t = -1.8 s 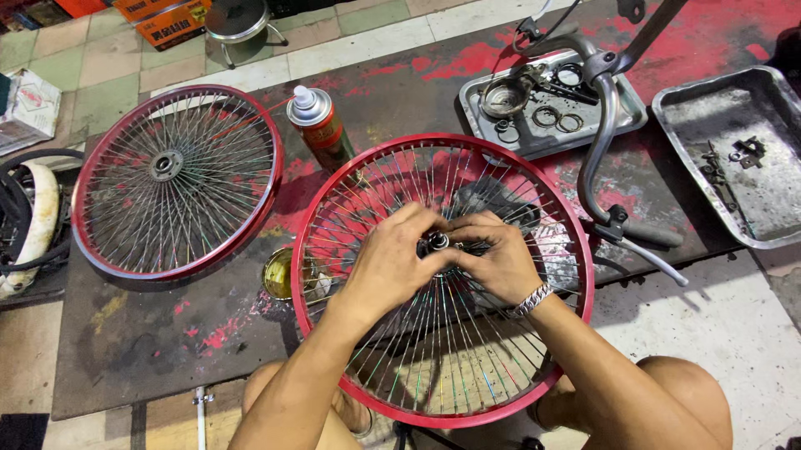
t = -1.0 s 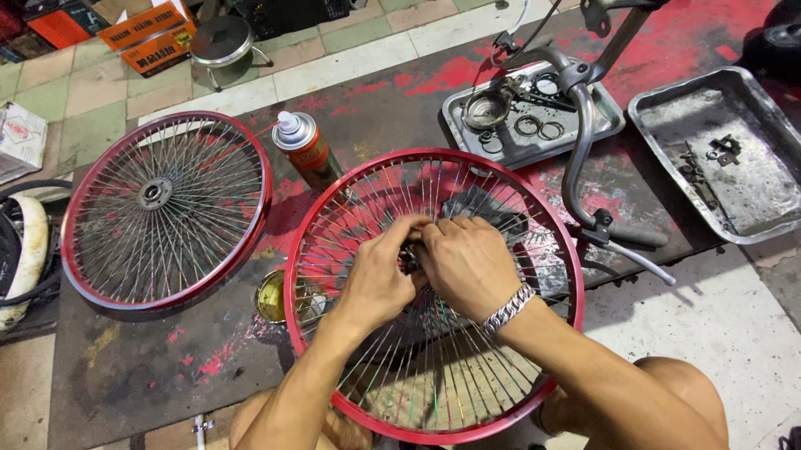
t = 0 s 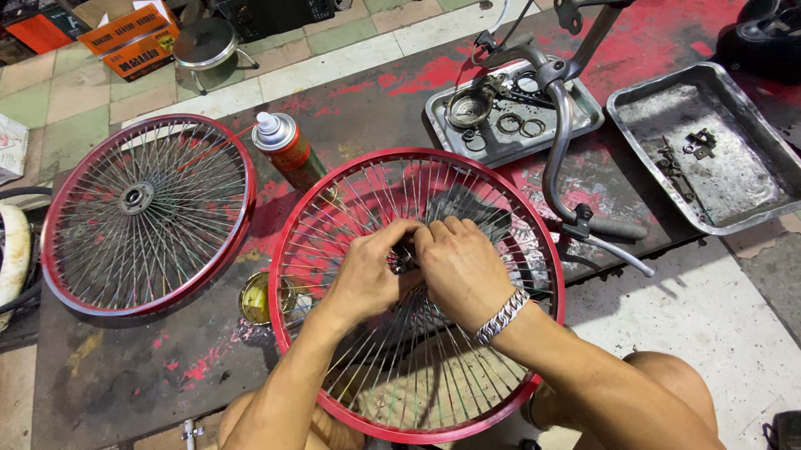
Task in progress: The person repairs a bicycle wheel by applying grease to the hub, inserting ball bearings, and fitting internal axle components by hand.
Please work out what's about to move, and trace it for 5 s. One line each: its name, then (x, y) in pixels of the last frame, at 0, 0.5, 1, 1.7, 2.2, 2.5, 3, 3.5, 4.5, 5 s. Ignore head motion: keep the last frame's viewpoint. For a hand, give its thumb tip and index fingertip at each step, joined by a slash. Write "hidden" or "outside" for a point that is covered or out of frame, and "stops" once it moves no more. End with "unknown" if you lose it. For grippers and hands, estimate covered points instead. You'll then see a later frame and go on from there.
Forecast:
right hand: (434, 264)/(428, 241) (423, 257)/(433, 260) (431, 256)/(449, 256) (428, 253)/(442, 250) (437, 256)/(434, 244) (421, 251)/(442, 245) (426, 249)/(436, 245) (422, 256)/(429, 251) (431, 257)/(434, 249) (433, 272)/(433, 240)

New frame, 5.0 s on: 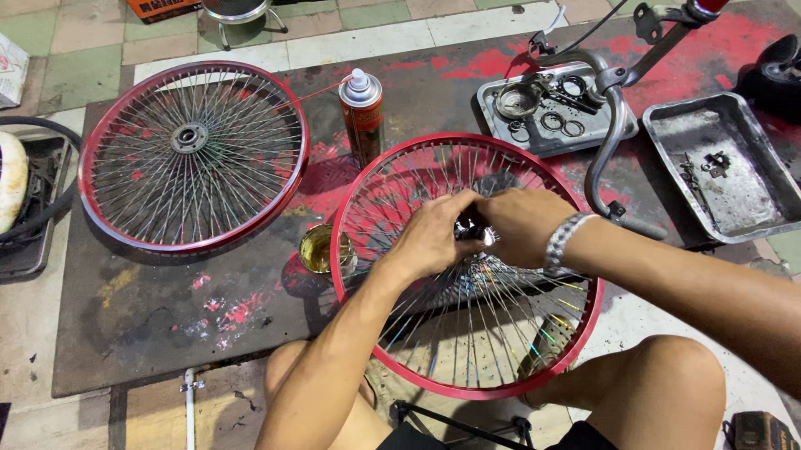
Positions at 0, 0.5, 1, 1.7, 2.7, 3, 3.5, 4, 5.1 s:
red-rimmed spoked bicycle wheel: (467, 265) (468, 268) (475, 267) (478, 265) (484, 267) (480, 266) (469, 264) (464, 264) (472, 269)
left hand: (482, 246)/(481, 209) (484, 242)/(468, 215) (490, 238)/(475, 218) (470, 235)/(468, 220) (461, 242)/(462, 216) (460, 240)/(462, 216) (463, 243)/(474, 202) (464, 248)/(473, 204) (472, 239)/(471, 229)
right hand: (491, 247)/(493, 219) (472, 251)/(474, 223) (466, 255)/(467, 228) (464, 250)/(468, 223) (474, 232)/(487, 220) (472, 231)/(477, 218) (469, 232)/(474, 220) (466, 236)/(475, 224) (467, 256)/(459, 231)

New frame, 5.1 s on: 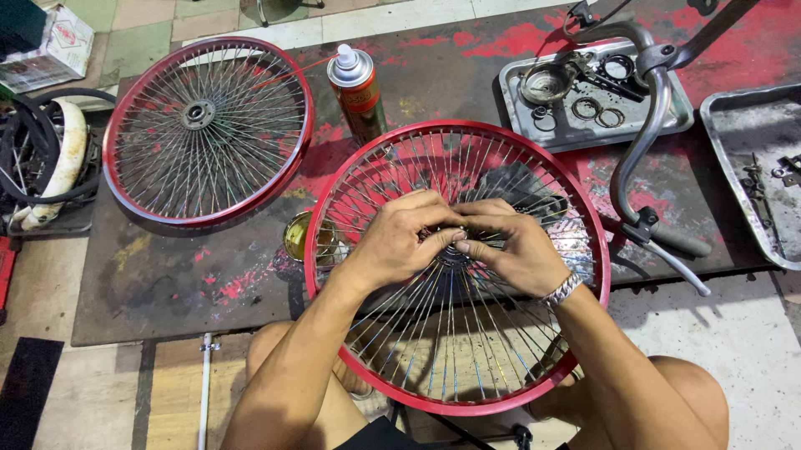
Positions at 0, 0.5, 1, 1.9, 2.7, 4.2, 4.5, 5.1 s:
right hand: (454, 250)/(450, 221) (449, 246)/(464, 221) (446, 254)/(460, 207) (450, 247)/(454, 219) (447, 243)/(461, 219) (451, 244)/(468, 218) (451, 239)/(466, 215) (458, 251)/(452, 222)

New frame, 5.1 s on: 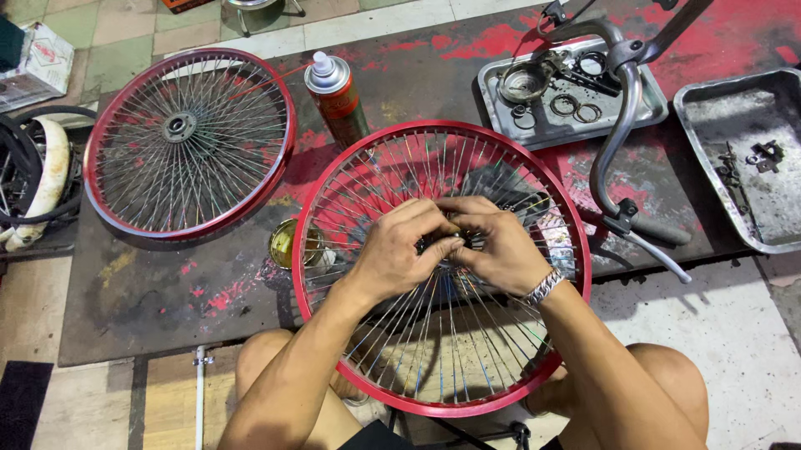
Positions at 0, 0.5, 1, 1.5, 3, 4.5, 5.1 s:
right hand: (447, 254)/(440, 225) (441, 246)/(444, 222) (439, 242)/(446, 218) (439, 240)/(452, 227) (440, 257)/(446, 210) (440, 257)/(437, 221) (440, 250)/(452, 217)

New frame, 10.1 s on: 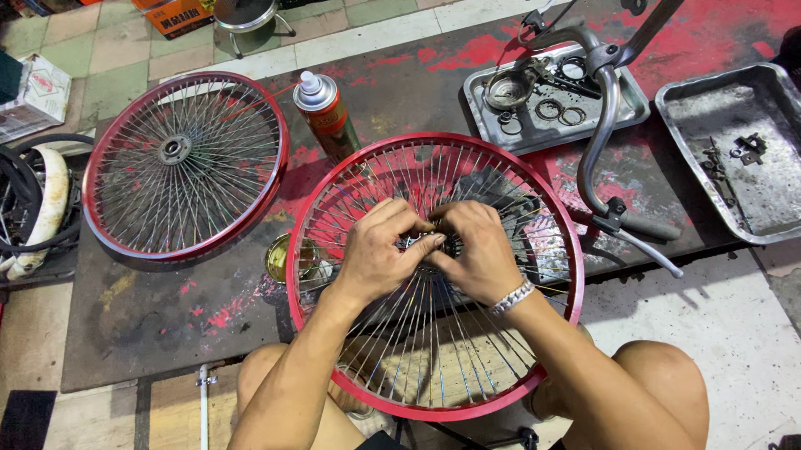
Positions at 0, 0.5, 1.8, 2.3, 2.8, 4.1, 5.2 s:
left hand: (440, 242)/(422, 227) (440, 242)/(424, 229) (441, 240)/(423, 226) (435, 245)/(419, 232) (430, 244)/(420, 227) (435, 235)/(437, 221) (441, 232)/(441, 218)
right hand: (431, 255)/(439, 227) (432, 259)/(435, 219) (430, 254)/(436, 218) (431, 243)/(436, 225) (436, 234)/(435, 218) (432, 251)/(441, 228) (585, 256)/(582, 219)

